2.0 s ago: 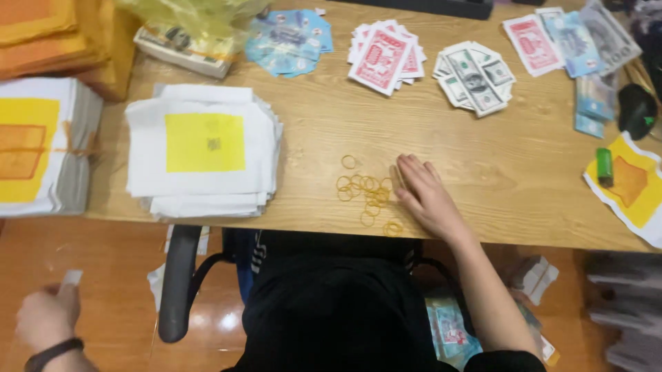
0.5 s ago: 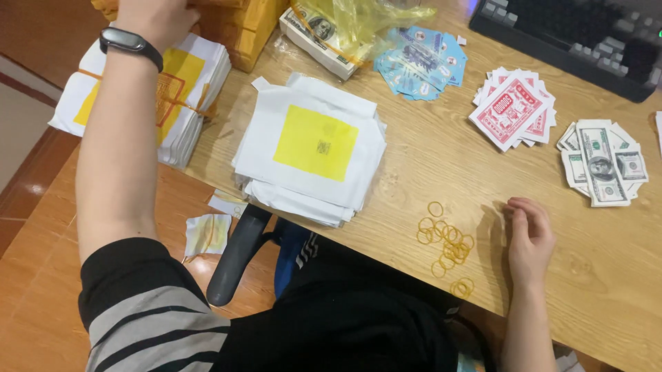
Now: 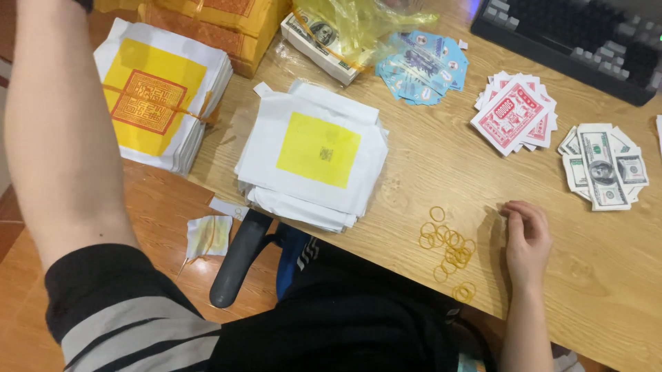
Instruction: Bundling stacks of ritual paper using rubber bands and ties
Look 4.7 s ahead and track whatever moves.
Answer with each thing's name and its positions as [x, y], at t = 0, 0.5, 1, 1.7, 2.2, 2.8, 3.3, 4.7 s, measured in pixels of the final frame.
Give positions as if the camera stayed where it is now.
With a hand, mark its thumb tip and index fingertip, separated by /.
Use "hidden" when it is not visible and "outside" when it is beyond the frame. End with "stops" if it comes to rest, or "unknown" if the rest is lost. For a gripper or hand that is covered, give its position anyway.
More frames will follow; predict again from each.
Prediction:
tied bundle of orange ritual paper: hidden [582, 152] [503, 236] [484, 238] [489, 237] [484, 234] [476, 235] [464, 226]
right hand: [515, 212]/[506, 209] [614, 203]/[549, 170] [556, 266]/[569, 236] [518, 303]/[522, 282] [453, 302]/[477, 271] [475, 301]/[457, 273] [481, 314]/[461, 284] [517, 319]/[502, 289]

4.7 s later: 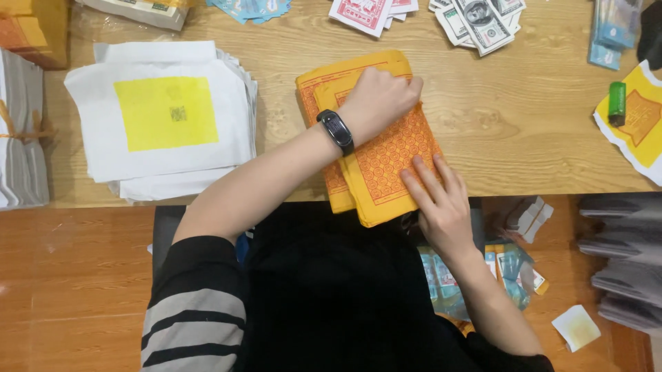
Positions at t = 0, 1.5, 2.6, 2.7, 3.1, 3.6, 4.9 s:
tied bundle of orange ritual paper: [357, 129] [329, 131] stops
sheaf of orange ritual paper: [385, 150] [515, 154] [377, 107] [378, 111] [385, 121] stops
left hand: [403, 90]/[405, 88] [446, 198]/[465, 137] [380, 119]/[375, 78] [377, 116]/[375, 80] [382, 120]/[381, 88] [387, 124]/[382, 88] [391, 127]/[385, 83]
right hand: [427, 192]/[404, 172] [588, 171]/[583, 147] [363, 158]/[397, 74] [365, 146]/[404, 66] [386, 137]/[420, 67] [381, 144]/[406, 69] [380, 140]/[410, 72]

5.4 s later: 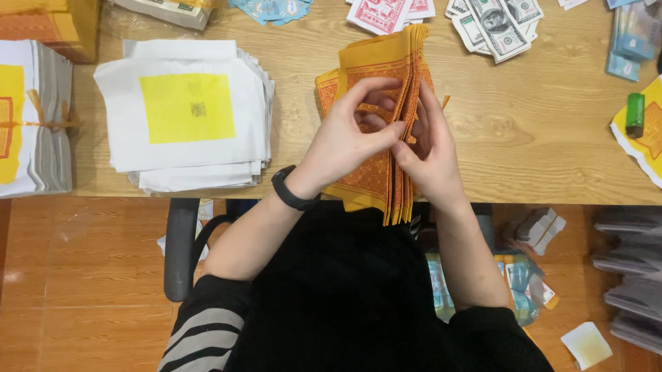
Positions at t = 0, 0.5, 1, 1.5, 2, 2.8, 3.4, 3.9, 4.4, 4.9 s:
tied bundle of orange ritual paper: [352, 126] [352, 126] [352, 126] [352, 126] [352, 126] [352, 126] [352, 126] [352, 126] [352, 126] [410, 108]
sheaf of orange ritual paper: [398, 122] [392, 121] [386, 123] [390, 123] [572, 115] [610, 111] [583, 123] [541, 138] [537, 134] [528, 134]
sheaf of orange ritual paper: hidden hidden hidden hidden outside [539, 167] stops
left hand: [402, 126]/[396, 81] [393, 123]/[388, 75] [379, 119]/[371, 61] [399, 134]/[404, 98] [531, 89]/[538, 58] [590, 112]/[608, 91] [529, 88]/[526, 94] [489, 107]/[485, 88] [483, 104]/[489, 74] [420, 201]/[434, 172]
right hand: [392, 142]/[422, 77] [408, 136]/[422, 79] [412, 137]/[412, 82] [405, 131]/[415, 89] outside [524, 199]/[565, 152] [614, 150]/[617, 136] [593, 156]/[592, 135] [588, 136]/[608, 123] [494, 138]/[502, 116]

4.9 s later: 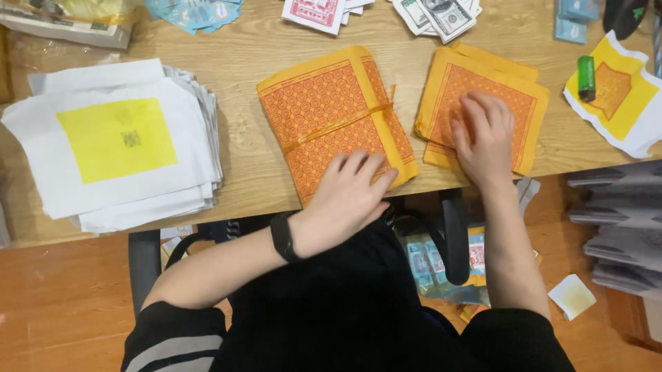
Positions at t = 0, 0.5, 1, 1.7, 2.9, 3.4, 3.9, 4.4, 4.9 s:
tied bundle of orange ritual paper: [333, 126] [324, 125] [318, 133] [314, 117] [272, 190] stops
sheaf of orange ritual paper: hidden hidden [320, 142] [364, 173] [380, 99] [337, 88] [343, 123] stops
left hand: [384, 200]/[393, 170] [334, 206]/[338, 173] [316, 180]/[321, 165] [295, 161]/[299, 144] [320, 121]/[311, 73] [354, 131]/[308, 59] [340, 137]/[324, 82] [336, 137]/[325, 86] [327, 133]/[324, 84]
right hand: [452, 123]/[457, 100] [386, 166]/[385, 154] [366, 165]/[354, 127] [402, 212]/[387, 204] [419, 52]/[422, 39] [338, 114]/[336, 82] [358, 107]/[355, 91] [356, 112]/[351, 103] [358, 111]/[350, 97]

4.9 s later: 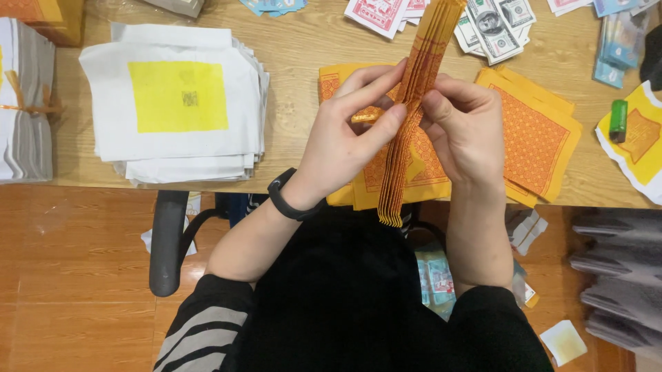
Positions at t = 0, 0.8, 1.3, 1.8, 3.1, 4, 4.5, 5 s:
tied bundle of orange ritual paper: [381, 134] [381, 134] [381, 134] [381, 134] [381, 134] [426, 97] [381, 93] [380, 114]
sheaf of orange ritual paper: [412, 109] [407, 111] [352, 96] [337, 110] [532, 139] [522, 133] stops
sheaf of orange ritual paper: hidden hidden [563, 124] [519, 139] [547, 89] hidden hidden hidden
left hand: [401, 110]/[408, 64] [403, 113]/[407, 66] [311, 69]/[314, 67] [299, 76]/[311, 72] [502, 92]/[497, 89] [397, 175]/[394, 150] [348, 187]/[343, 125] [315, 132]/[324, 110]
right hand: [428, 98]/[421, 85] [420, 102]/[420, 91] outside/[661, 120] [577, 130]/[575, 128] [590, 154]/[606, 142] [428, 146]/[439, 123] [404, 147]/[423, 122] [409, 149]/[422, 127]

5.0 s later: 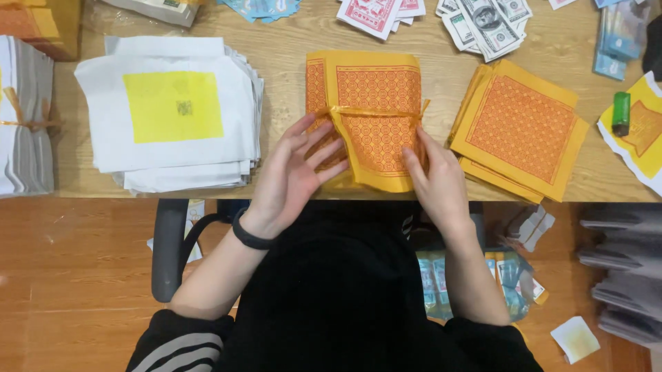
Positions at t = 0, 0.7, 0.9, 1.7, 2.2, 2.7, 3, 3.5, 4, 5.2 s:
tied bundle of orange ritual paper: [364, 119] [346, 118] stops
sheaf of orange ritual paper: [374, 124] [375, 146] [375, 165] [366, 216] [396, 148] [387, 134] [389, 133] [390, 131] [389, 132] [343, 113]
left hand: [307, 137]/[316, 114] [338, 152]/[339, 135] [348, 176]/[338, 142] [329, 220]/[335, 168] [384, 172]/[383, 126] [382, 177]/[378, 113] [382, 176]/[380, 114] [381, 174]/[381, 114] [381, 177]/[379, 113] [312, 110]/[316, 69]
right hand: [403, 150]/[416, 128] [379, 208]/[378, 193] [370, 228]/[369, 215] [410, 214]/[401, 209] [393, 149]/[397, 134] [396, 157]/[393, 121] [397, 159]/[392, 118] [401, 162]/[395, 119] [398, 158]/[391, 120] [570, 127]/[579, 121]

